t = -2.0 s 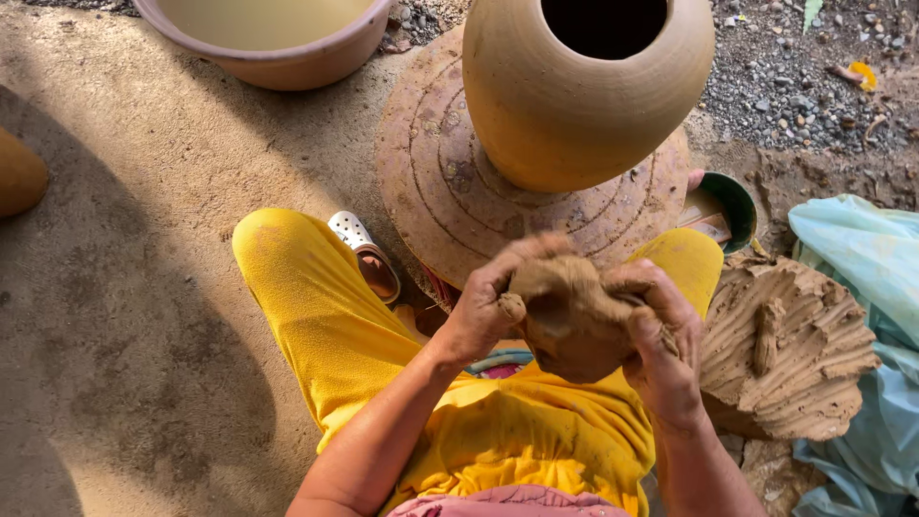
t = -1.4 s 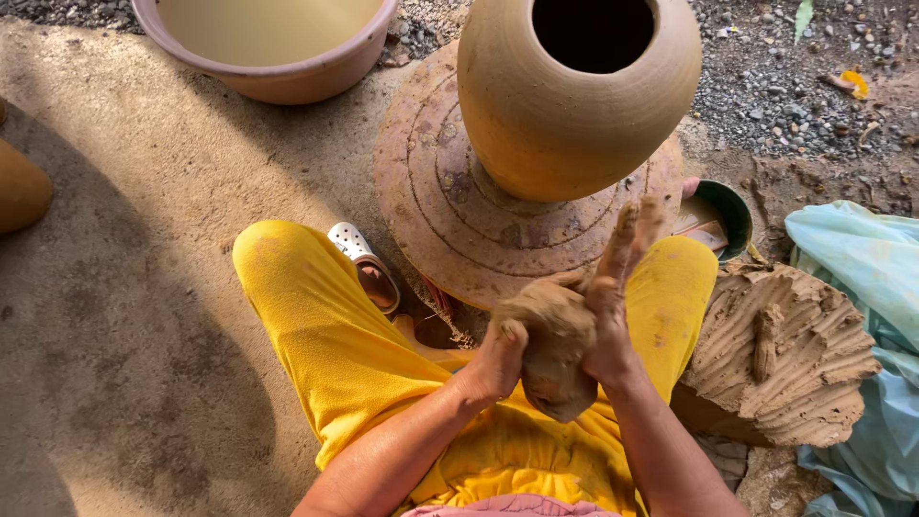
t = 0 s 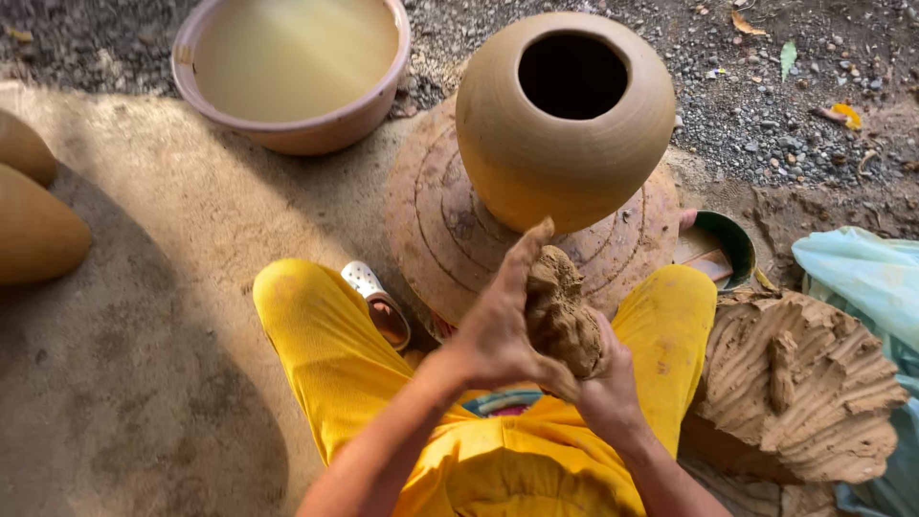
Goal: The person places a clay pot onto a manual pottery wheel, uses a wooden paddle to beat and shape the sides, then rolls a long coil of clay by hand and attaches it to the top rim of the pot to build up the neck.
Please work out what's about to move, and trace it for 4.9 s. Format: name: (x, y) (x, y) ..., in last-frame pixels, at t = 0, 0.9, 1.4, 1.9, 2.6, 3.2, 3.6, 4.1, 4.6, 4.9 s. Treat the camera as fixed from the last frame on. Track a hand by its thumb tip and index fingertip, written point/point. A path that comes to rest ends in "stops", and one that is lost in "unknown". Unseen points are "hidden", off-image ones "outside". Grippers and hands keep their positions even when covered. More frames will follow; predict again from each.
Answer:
hand-worked piece of brown clay: (563, 312) (512, 311) (543, 294) (561, 317) (563, 315) (549, 331) (527, 309) (547, 297) (543, 294) (582, 278)
left hand: (573, 357)/(524, 214) (489, 259)/(491, 240) (503, 282)/(515, 249) (581, 342)/(559, 255) (569, 326)/(558, 238) (557, 356)/(558, 296) (565, 342)/(546, 288) (573, 337)/(560, 256) (578, 343)/(562, 285) (607, 371)/(560, 253)
right hand: (535, 369)/(554, 317) (532, 367)/(542, 353) (570, 350)/(560, 315) (537, 356)/(571, 303) (532, 370)/(567, 309) (524, 399)/(533, 328) (506, 397)/(540, 327) (523, 363)/(542, 321) (534, 414)/(530, 325) (528, 350)/(552, 306)

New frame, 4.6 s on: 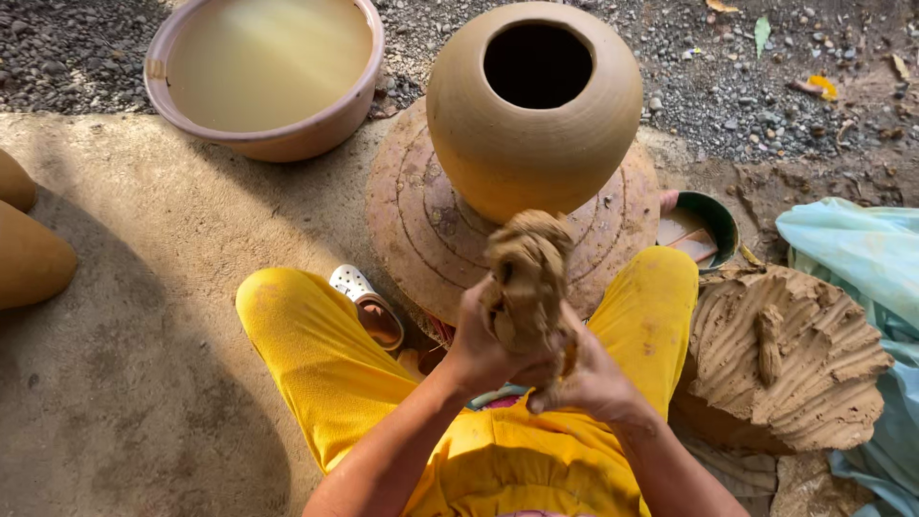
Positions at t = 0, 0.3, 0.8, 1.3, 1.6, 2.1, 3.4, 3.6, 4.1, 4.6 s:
hand-worked piece of brown clay: (528, 287) (565, 268) (612, 339) (619, 297) (614, 296) (656, 261) (597, 260) (609, 281) (585, 282) (602, 293)
left hand: (563, 330)/(544, 276) (593, 355)/(539, 245) (603, 401)/(601, 339) (612, 383)/(597, 294) (598, 401)/(605, 334) (600, 349)/(587, 215) (598, 353)/(588, 262) (605, 336)/(569, 269) (614, 331)/(583, 261) (621, 389)/(611, 241)
right hand: (530, 405)/(522, 320) (522, 345)/(542, 300) (685, 367)/(615, 224) (666, 220)/(651, 209) (583, 332)/(596, 238) (593, 266)/(652, 219) (594, 307)/(652, 171) (593, 279)/(668, 159) (555, 315)/(583, 197) (548, 306)/(531, 234)

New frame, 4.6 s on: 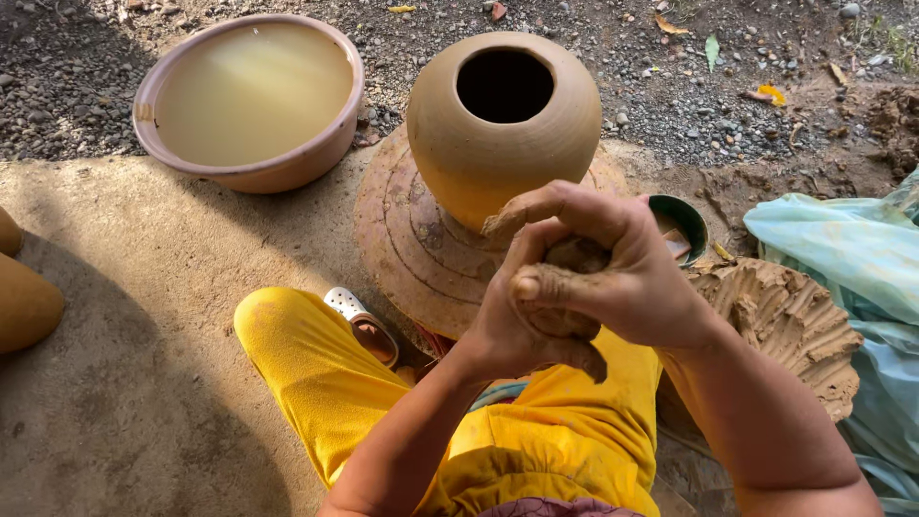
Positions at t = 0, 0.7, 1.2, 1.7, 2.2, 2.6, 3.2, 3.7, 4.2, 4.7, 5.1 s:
hand-worked piece of brown clay: (572, 284) (592, 275) (607, 260) (618, 244) (633, 232) (604, 244) (578, 261) (599, 280) (599, 234) (623, 206) (652, 183)
left hand: (597, 375)/(578, 238) (604, 375)/(601, 260) (592, 396)/(586, 247) (594, 387)/(602, 314) (593, 382)/(593, 314) (603, 346)/(595, 249) (626, 329)/(574, 169) (599, 377)/(609, 282) (596, 369)/(549, 195) (608, 357)/(565, 218) (602, 351)/(596, 253)
right hand: (522, 297)/(503, 233) (583, 211)/(565, 168) (621, 165)/(594, 107) (654, 118)/(636, 73) (700, 98)/(681, 56) (607, 166)/(589, 93) (505, 270)/(496, 192) (549, 236)/(538, 155) (543, 127)/(553, 66) (619, 19)/(660, 41) outside/(714, 48)

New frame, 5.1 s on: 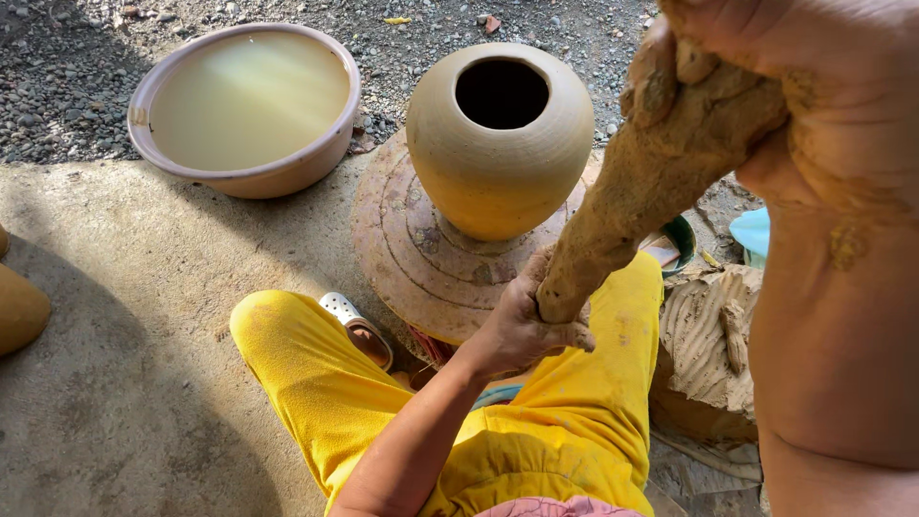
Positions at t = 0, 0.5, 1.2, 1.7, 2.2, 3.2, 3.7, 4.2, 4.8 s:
hand-worked piece of brown clay: (646, 187) (677, 164) (655, 185) (630, 231) (614, 190) (605, 233) (618, 202) (650, 161) (720, 149)
left hand: (597, 353)/(591, 257) (601, 349)/(594, 272) (569, 293)/(586, 258) (538, 302)/(577, 275) (545, 288)/(535, 243) (619, 301)/(625, 237) (614, 321)/(549, 155) (592, 364)/(541, 180) (504, 290)/(542, 259)
right hand: (711, 10)/(704, 57) (769, 4)/(749, 59) (614, 238)/(625, 132) (632, 207)/(648, 113) (665, 159)/(705, 41) (553, 194)/(545, 65) (591, 86)/(630, 23) (703, 3)/(700, 2) outside

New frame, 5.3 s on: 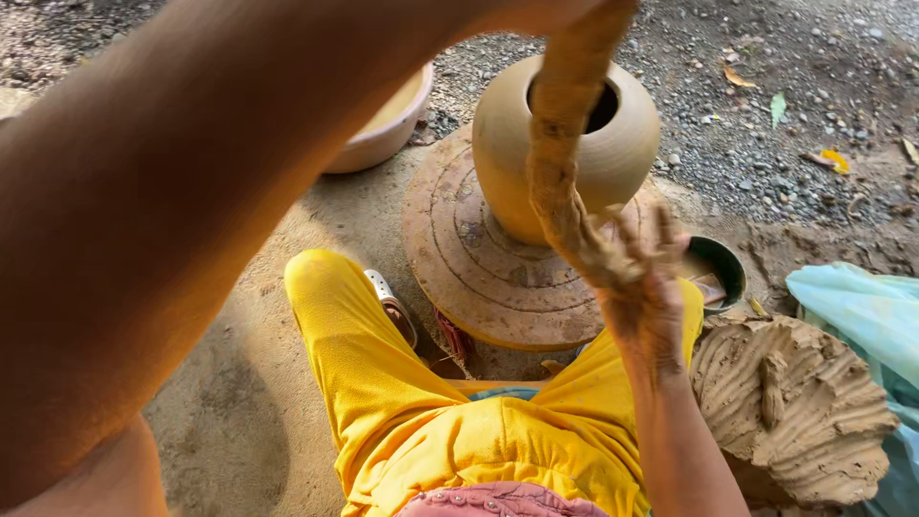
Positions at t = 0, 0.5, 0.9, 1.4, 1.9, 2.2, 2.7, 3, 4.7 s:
hand-worked piece of brown clay: (557, 136) (644, 145) (689, 117) (750, 123) (738, 143) (727, 90) (694, 154) (690, 180) (680, 176)
right hand: (667, 258)/(663, 206) (618, 139)/(651, 92) (726, 38)/outside (837, 16)/outside outside/(895, 47) outside (852, 135)/(832, 144) (852, 181)/(837, 195) (850, 182)/(836, 202)

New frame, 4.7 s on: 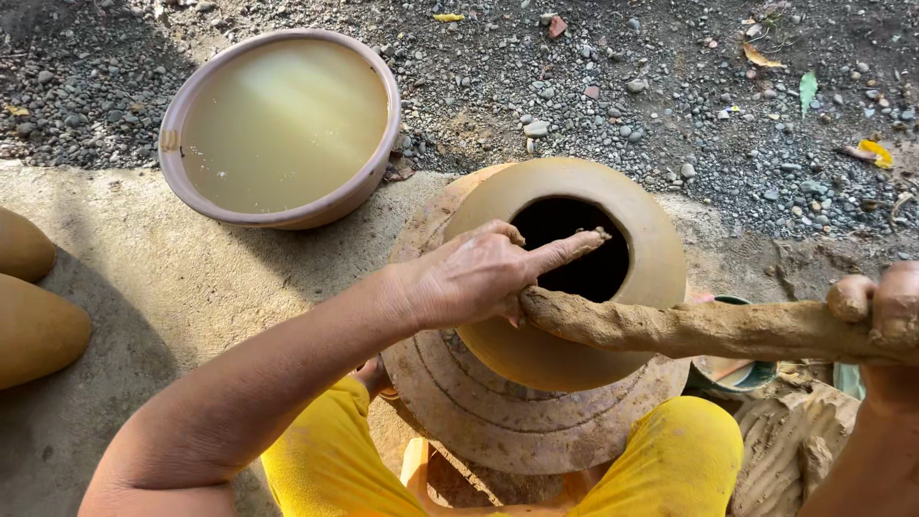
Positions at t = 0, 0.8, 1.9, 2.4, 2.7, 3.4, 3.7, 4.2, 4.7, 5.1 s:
hand-worked piece of brown clay: (718, 330) (734, 273) (765, 239) (776, 224) (766, 214) (704, 261) (709, 262) (712, 263) (698, 255) (699, 261)
round clay pot: (564, 273) (564, 273) (564, 273) (564, 273) (564, 273) (541, 278) (542, 276) (544, 279) stops
left hand: (513, 312)/(598, 228) (540, 334)/(606, 223) (607, 358)/(627, 199) (625, 338)/(644, 192) (631, 349)/(648, 199) (428, 346)/(405, 331) (510, 281)/(490, 212) (541, 357)/(612, 241) (549, 348)/(620, 228) (547, 353)/(620, 233)
right hand: outside outside/(904, 258) outside/(883, 217) outside/(914, 145) (918, 178)/(888, 128) outside outside (845, 267)/(858, 220) (802, 248)/(829, 218) (783, 257)/(806, 234)

